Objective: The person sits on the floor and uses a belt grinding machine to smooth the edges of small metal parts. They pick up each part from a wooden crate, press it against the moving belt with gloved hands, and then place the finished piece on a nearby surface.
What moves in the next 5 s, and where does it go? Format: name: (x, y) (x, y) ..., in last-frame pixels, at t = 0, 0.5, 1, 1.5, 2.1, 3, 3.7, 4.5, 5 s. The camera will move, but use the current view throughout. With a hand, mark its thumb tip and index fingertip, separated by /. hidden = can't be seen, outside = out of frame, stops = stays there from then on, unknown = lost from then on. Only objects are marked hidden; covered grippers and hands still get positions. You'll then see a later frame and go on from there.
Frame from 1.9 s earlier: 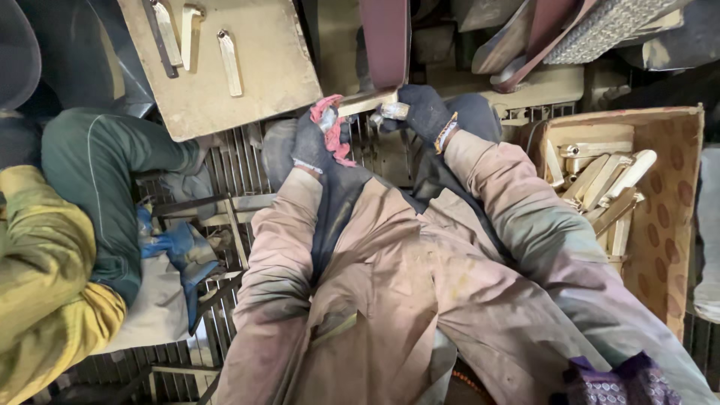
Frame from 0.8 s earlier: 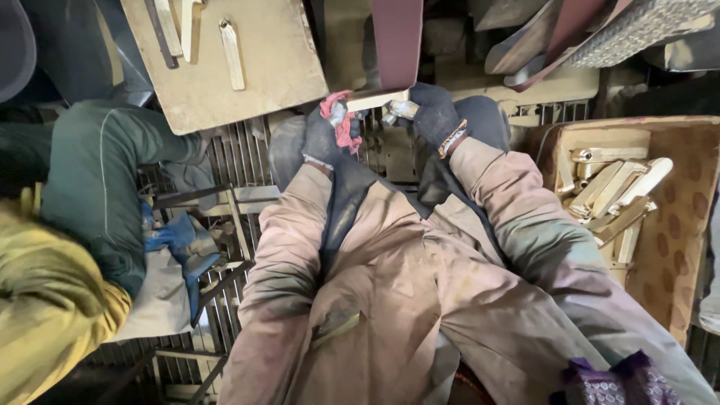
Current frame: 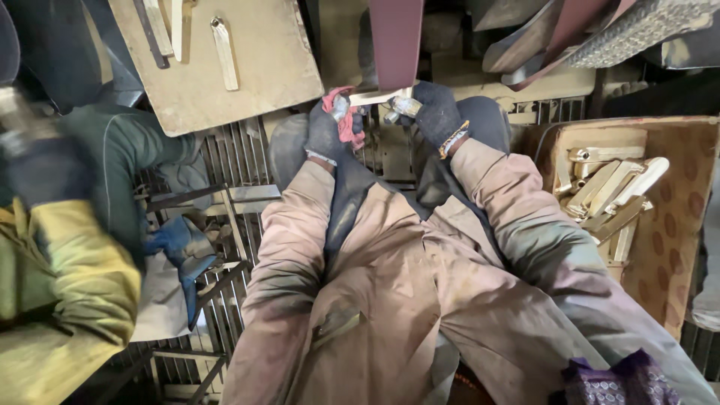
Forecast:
brass lever handle: (379, 97) (383, 97) (384, 96) (386, 96) (388, 95) (411, 139) (407, 96) stops
pink cloth rag: (343, 115) (347, 115) (352, 115) (354, 115) (354, 116) (355, 155) (364, 114) stops
left hand: (342, 100)/(348, 89) (341, 98)/(351, 87) (341, 98)/(354, 92) (338, 91)/(353, 82) (336, 93)/(351, 87) (369, 153)/(376, 131) (373, 113)/(372, 84) (369, 106)/(369, 91) (368, 103)/(370, 85)
right hand: (399, 104)/(396, 103) (404, 106)/(401, 106) (405, 100)/(403, 101) (407, 98)/(404, 101) (408, 99)/(407, 102) (436, 153)/(440, 129) (431, 99)/(426, 92) (430, 93)/(423, 86) (424, 92)/(417, 84)

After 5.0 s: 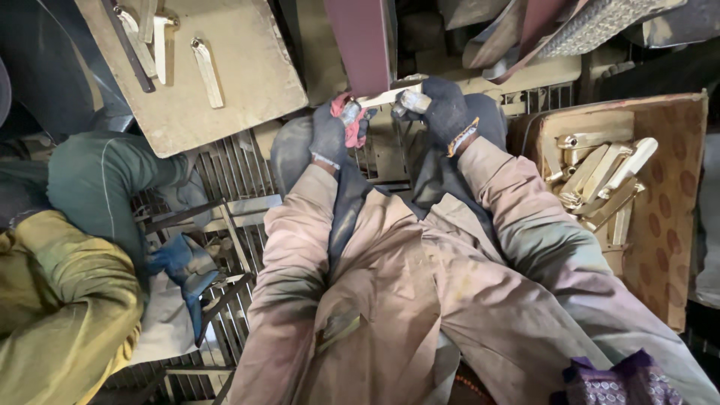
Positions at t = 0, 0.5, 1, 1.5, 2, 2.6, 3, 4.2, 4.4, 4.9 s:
brass lever handle: (386, 97) (381, 95) (380, 98) (407, 156) (415, 195) (374, 126) (367, 96) (359, 102) (357, 101) (408, 145)
pink cloth rag: (349, 118) (348, 114) (345, 116) (355, 175) (357, 195) (328, 144) (333, 126) (327, 130) (326, 128) (363, 178)
left hand: (353, 107)/(354, 89) (345, 102)/(348, 88) (350, 106)/(349, 90) (364, 186)/(365, 158) (376, 212)/(374, 179) (327, 133)/(338, 116) (330, 102)/(334, 95) (324, 107)/(328, 95) (323, 106)/(328, 97) (366, 180)/(377, 160)
right hand: (405, 95)/(398, 87) (402, 89)/(398, 82) (401, 92)/(396, 82) (434, 135)/(423, 119) (431, 190)/(414, 164) (404, 122)/(398, 112) (391, 94)/(385, 96) (378, 102)/(376, 103) (380, 95)/(378, 102) (423, 140)/(431, 121)

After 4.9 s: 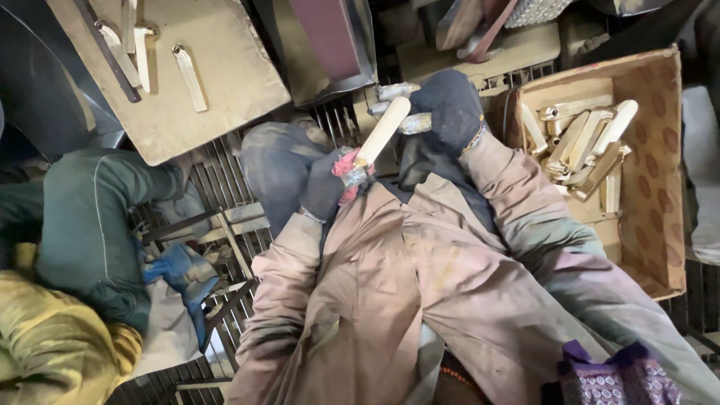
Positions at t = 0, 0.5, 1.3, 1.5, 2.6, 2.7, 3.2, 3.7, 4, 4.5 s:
brass lever handle: (382, 132) (389, 134) (399, 136) (436, 140) (651, 218) stops
left hand: (351, 173)/(361, 153) (370, 169)/(373, 162) (358, 168)/(366, 151) (352, 166)/(362, 152) (343, 170)/(353, 155) (345, 170)/(353, 155) (345, 172)/(352, 161) (352, 170)/(358, 160) (351, 171)/(357, 163) (346, 171)/(349, 166)
right hand: (398, 125)/(405, 106) (407, 121)/(413, 105) (421, 114)/(429, 107) (440, 113)/(431, 108) (518, 124)/(520, 104) (481, 122)/(483, 93) (426, 114)/(427, 98) (425, 109)/(427, 94) (425, 108)/(428, 93) (429, 107)/(432, 97)

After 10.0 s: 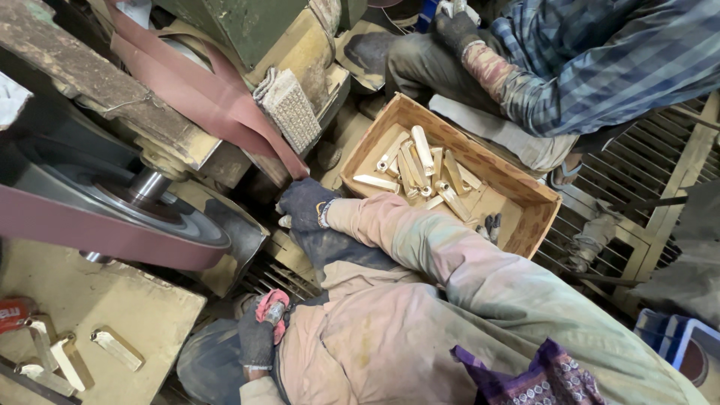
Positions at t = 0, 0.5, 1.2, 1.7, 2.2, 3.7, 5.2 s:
pink cloth rag: (272, 308) (270, 308) (273, 306) (275, 305) (273, 308) (271, 308) (226, 334)
left hand: (272, 315)/(272, 297) (272, 313)/(273, 295) (272, 313)/(271, 302) (276, 311)/(278, 293) (272, 315)/(272, 297) (272, 313)/(272, 297) (228, 338)/(223, 323)
right hand: (284, 223)/(286, 214) (283, 224)/(286, 216) (285, 222)/(287, 213) (287, 220)/(288, 212) (284, 223)/(288, 215) (281, 223)/(283, 214) (269, 235)/(267, 222)

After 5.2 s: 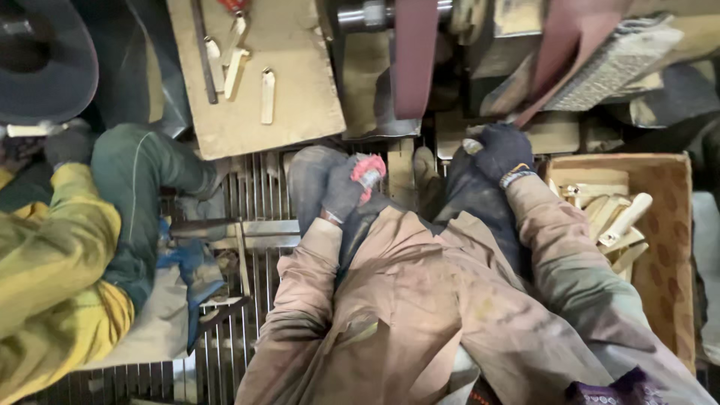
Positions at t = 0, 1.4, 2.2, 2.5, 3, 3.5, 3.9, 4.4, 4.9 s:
brass lever handle: (235, 73) (235, 73) (235, 73) (239, 74) (241, 103) (240, 168) (289, 192) (417, 193) (426, 179)
pink cloth rag: (368, 173) (224, 108) (223, 102) (232, 101) (219, 120) (201, 169) (236, 201) (351, 199) (318, 219)
left hand: (365, 177)/(375, 163) (211, 91)/(218, 94) (221, 97)/(219, 91) (240, 99)/(231, 94) (225, 117)/(223, 116) (234, 168)/(228, 162) (290, 195)/(281, 178) (357, 204)/(351, 176) (329, 224)/(319, 201)
right hand: (467, 143)/(472, 133) (458, 136)/(461, 127) (458, 133)/(461, 126) (460, 134)/(463, 126) (471, 138)/(475, 132) (482, 144)/(486, 140) (475, 171)/(472, 159) (447, 187)/(435, 186) (468, 173)/(456, 167)

